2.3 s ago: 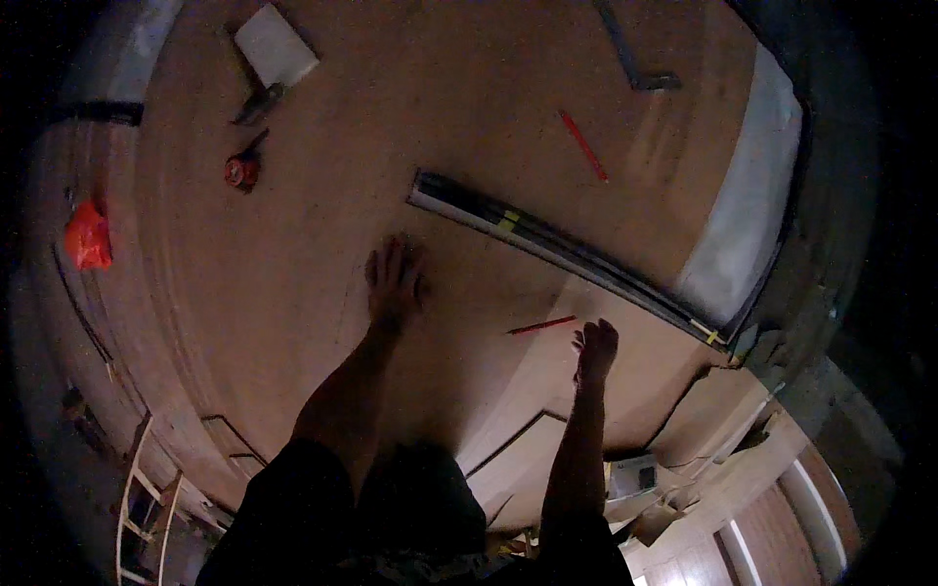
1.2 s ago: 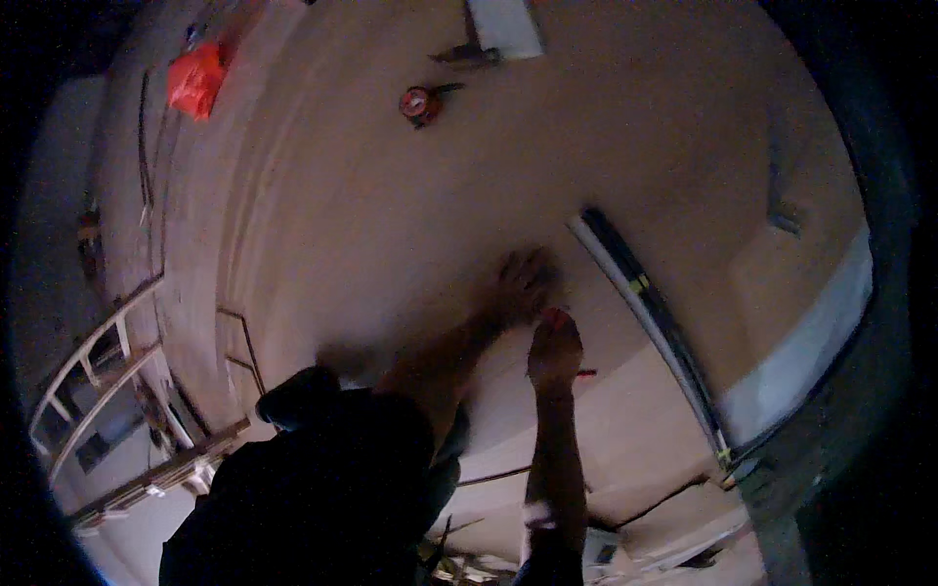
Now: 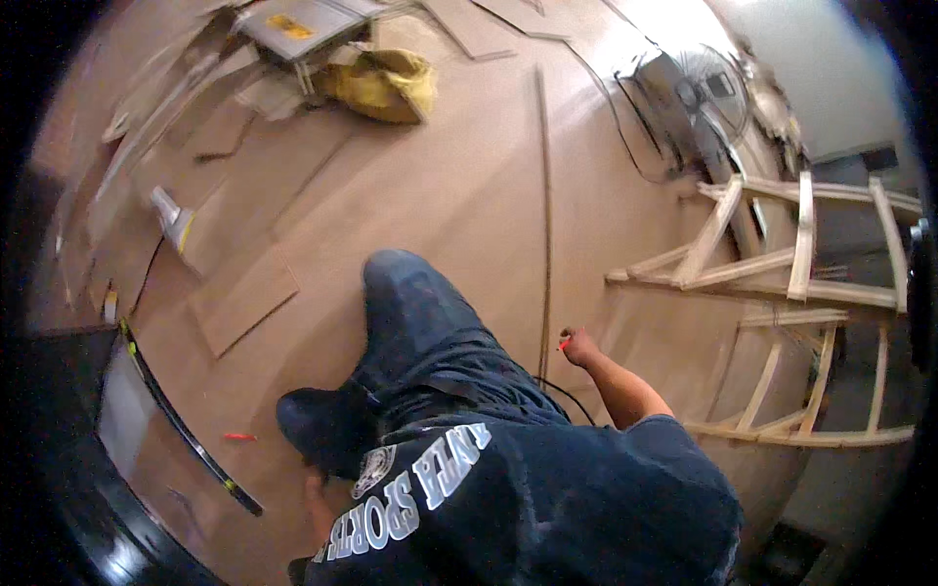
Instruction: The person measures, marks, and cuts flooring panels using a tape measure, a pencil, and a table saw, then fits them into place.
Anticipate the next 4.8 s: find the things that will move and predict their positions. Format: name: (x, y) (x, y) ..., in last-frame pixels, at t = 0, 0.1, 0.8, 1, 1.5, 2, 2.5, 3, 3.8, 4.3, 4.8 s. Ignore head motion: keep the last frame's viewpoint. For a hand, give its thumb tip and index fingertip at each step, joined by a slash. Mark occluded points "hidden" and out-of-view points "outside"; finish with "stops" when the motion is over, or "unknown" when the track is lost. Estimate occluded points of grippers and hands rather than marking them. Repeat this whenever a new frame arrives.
red pencil: (564, 341) (561, 358) (583, 368) (588, 349) (553, 344) (584, 343) (588, 335) (633, 333) (574, 265) (509, 200) (402, 153)
red and black tape measure: hidden hidden (257, 434) (268, 429) (274, 438) (282, 421) (289, 434) (303, 405) (345, 409) (355, 437) (361, 428)
long wooden flooring panel: (580, 220) (580, 220) (580, 220) (580, 220) (542, 203) (531, 209) (544, 190) (591, 210) (525, 120) (335, 241) (333, 259)
left hand: (321, 453)/(325, 453) (303, 454)/(309, 456) (235, 411)/(245, 429) (248, 405)/(254, 420) (260, 416)/(265, 429) (265, 395)/(268, 412) (279, 405)/(281, 420) (308, 370)/(311, 384) (341, 399)/(343, 404) (363, 425)/(364, 430) (360, 418)/(354, 416)
right hand: (556, 343)/(556, 336) (554, 358)/(556, 352) (575, 356)/(590, 356) (572, 341)/(584, 340) (550, 331)/(557, 338) (573, 333)/(585, 335) (574, 324)/(584, 323) (616, 310)/(622, 314) (625, 274)/(624, 283) (469, 206)/(499, 208) (369, 156)/(387, 154)

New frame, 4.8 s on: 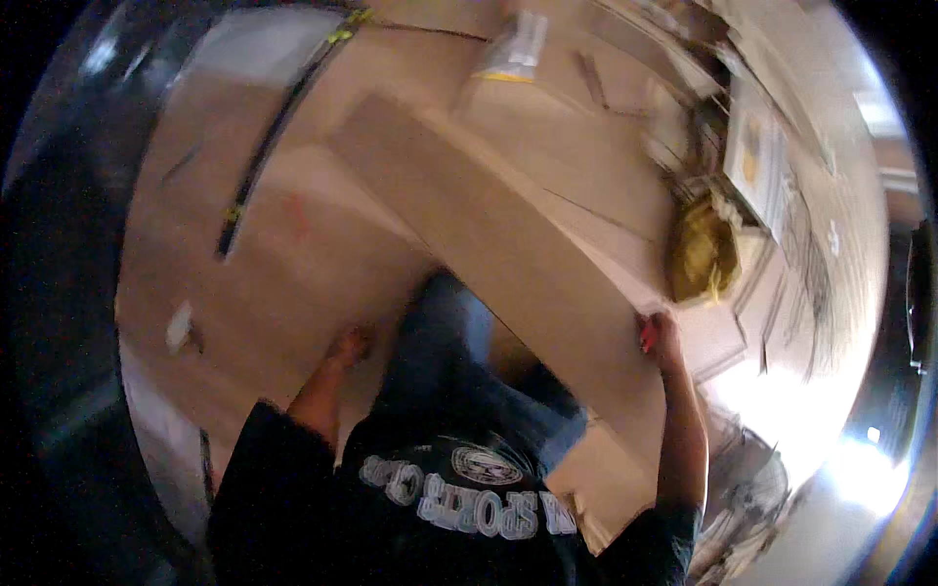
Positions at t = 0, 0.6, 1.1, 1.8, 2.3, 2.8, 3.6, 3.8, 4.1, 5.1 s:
red pencil: (646, 335) (601, 277) (565, 365) (579, 346) (458, 294) (479, 268) (467, 312) (457, 339) (454, 378) (609, 308)
red and black tape measure: (361, 347) (361, 351) (362, 354) (331, 359) (321, 360) (321, 360) (329, 361) (329, 348) (391, 414) (583, 281)
long wooden flooring panel: (520, 271) (549, 272) (481, 205) stops
left hand: (368, 339)/(366, 329) (350, 328)/(345, 329) (355, 344)/(347, 342) (346, 352)/(335, 342) (334, 326)/(336, 327) (276, 285)/(269, 283) (341, 348)/(329, 335) (332, 334)/(330, 325) (398, 402)/(399, 374) (392, 133)/(392, 137)
right hand: (642, 315)/(645, 328) (598, 283)/(601, 278) (562, 364)/(563, 358) (562, 346)/(565, 342) (454, 298)/(453, 292) (467, 273)/(467, 264) (452, 306)/(449, 295) (434, 327)/(435, 315) (436, 362)/(401, 362) (603, 292)/(601, 299)

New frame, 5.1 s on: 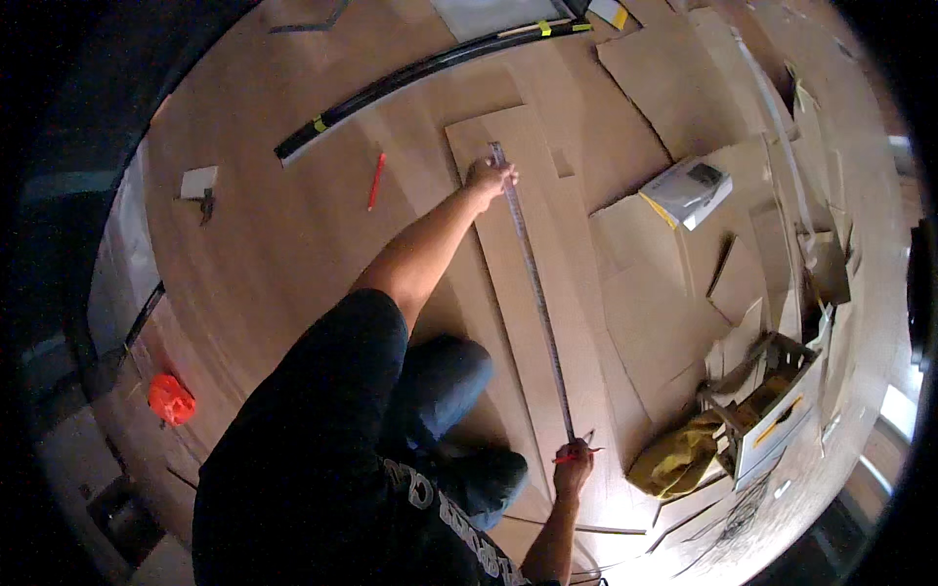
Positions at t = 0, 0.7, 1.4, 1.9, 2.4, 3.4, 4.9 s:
red pencil: (575, 456) (579, 418) (578, 414) (571, 435) (575, 488) (558, 468) (558, 466)
red and black tape measure: (576, 447) (578, 406) (578, 406) (582, 433) (591, 489) (592, 497) (593, 498)
left hand: (512, 161)/(509, 165) (512, 163)/(513, 175) (507, 162)/(509, 172) (549, 342)/(544, 333) (550, 345)/(544, 337) (564, 410)/(571, 407) (566, 411)/(572, 407)
right hand: (579, 440)/(573, 444) (576, 403)/(570, 411) (573, 402)/(570, 408) (565, 424)/(570, 422) (576, 480)/(581, 475) (558, 456)/(568, 450) (558, 449)/(564, 449)

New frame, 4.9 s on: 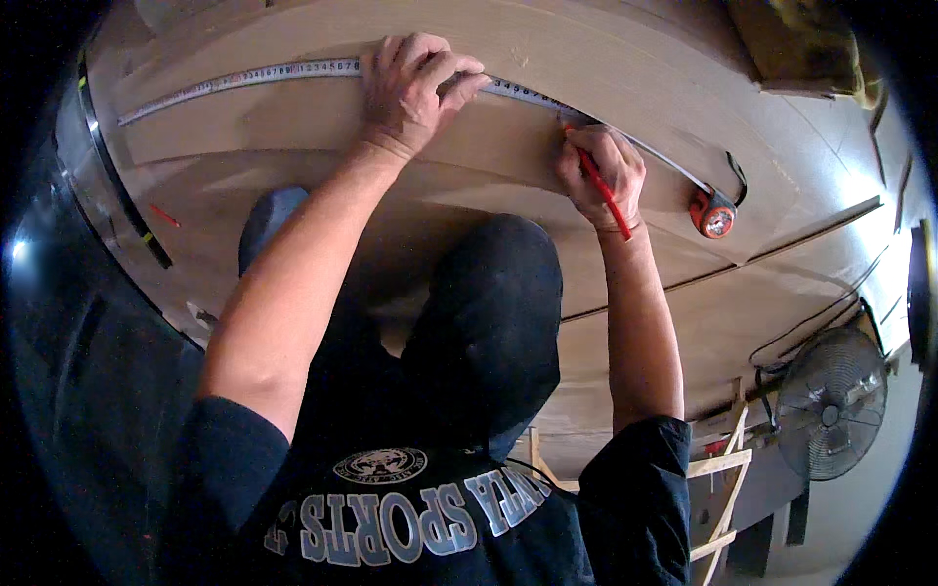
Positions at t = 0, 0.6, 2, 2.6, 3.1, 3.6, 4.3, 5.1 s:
red pencil: (598, 182) (684, 222) (144, 72) (128, 176) (124, 175) (456, 273) (525, 286) (531, 294)
metal try square: (105, 238) (105, 238) (105, 238) (121, 213) (76, 208) (428, 241) (536, 134) (538, 120)
left hand: (482, 82)/(474, 66) (465, 92)/(455, 83) (196, 237)/(191, 248) (203, 243)/(201, 251) (210, 230)/(196, 242) (283, 255)/(263, 230) (476, 191)/(495, 176) (483, 185)/(534, 141)
right hand: (567, 150)/(572, 140) (687, 197)/(699, 173) (150, 77)/(142, 69) (129, 178)/(121, 182) (115, 166)/(121, 167) (433, 256)/(446, 236) (509, 268)/(524, 253) (515, 269)/(538, 252)

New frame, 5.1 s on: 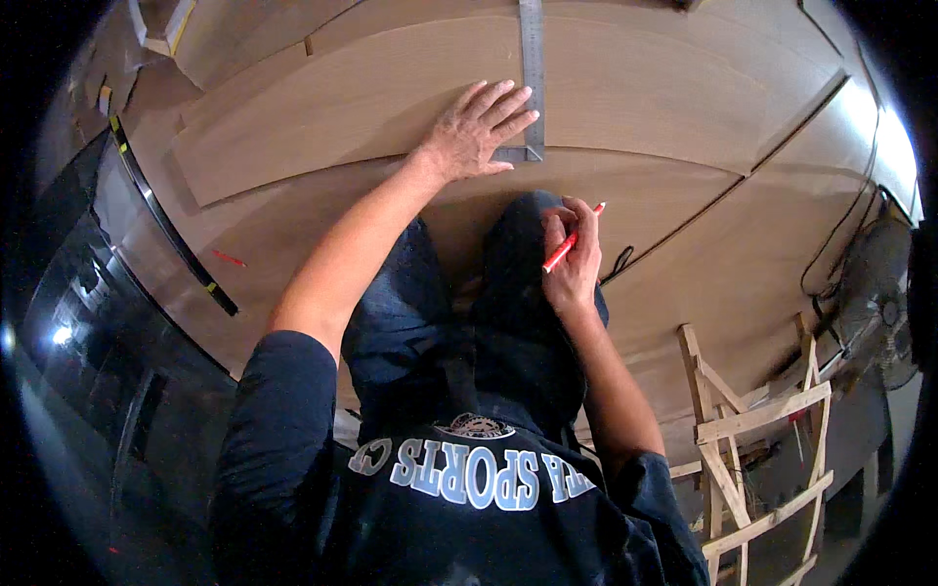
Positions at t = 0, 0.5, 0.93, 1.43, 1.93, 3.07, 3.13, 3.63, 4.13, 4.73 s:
red pencil: (572, 239) (586, 237) (580, 240) (583, 131) (590, 108) (588, 95) (586, 96) (566, 72) (563, 66) (637, 185)
left hand: (508, 167)/(537, 115) (510, 173)/(538, 121) (512, 172)/(539, 122) (512, 173)/(539, 122) (515, 177)/(541, 125) (515, 176)/(540, 125) (515, 175)/(541, 125) (511, 178)/(541, 124) (509, 178)/(541, 123) (507, 167)/(525, 149)
right hand: (552, 218)/(567, 201) (578, 221)/(577, 199) (576, 223)/(572, 215) (580, 132)/(580, 118) (589, 117)/(589, 99) (588, 104)/(591, 82) (586, 107)/(589, 83) (563, 83)/(566, 61) (562, 74)/(562, 55) (607, 204)/(629, 178)

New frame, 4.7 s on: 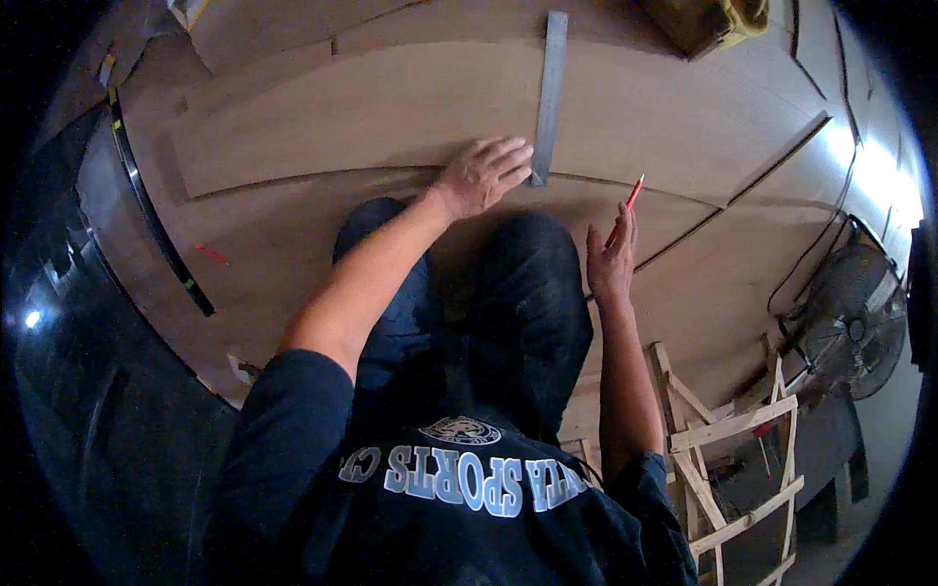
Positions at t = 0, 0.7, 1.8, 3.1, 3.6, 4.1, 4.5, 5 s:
red pencil: (626, 209) (615, 230) hidden hidden hidden hidden hidden hidden
long wooden flooring panel: (457, 105) (463, 131) hidden hidden hidden hidden hidden hidden
left hand: (507, 184)/(526, 169) (440, 117)/(424, 83) unknown
right hand: (597, 225)/(619, 203) (480, 206)/(495, 191) (608, 211)/(619, 203) unknown

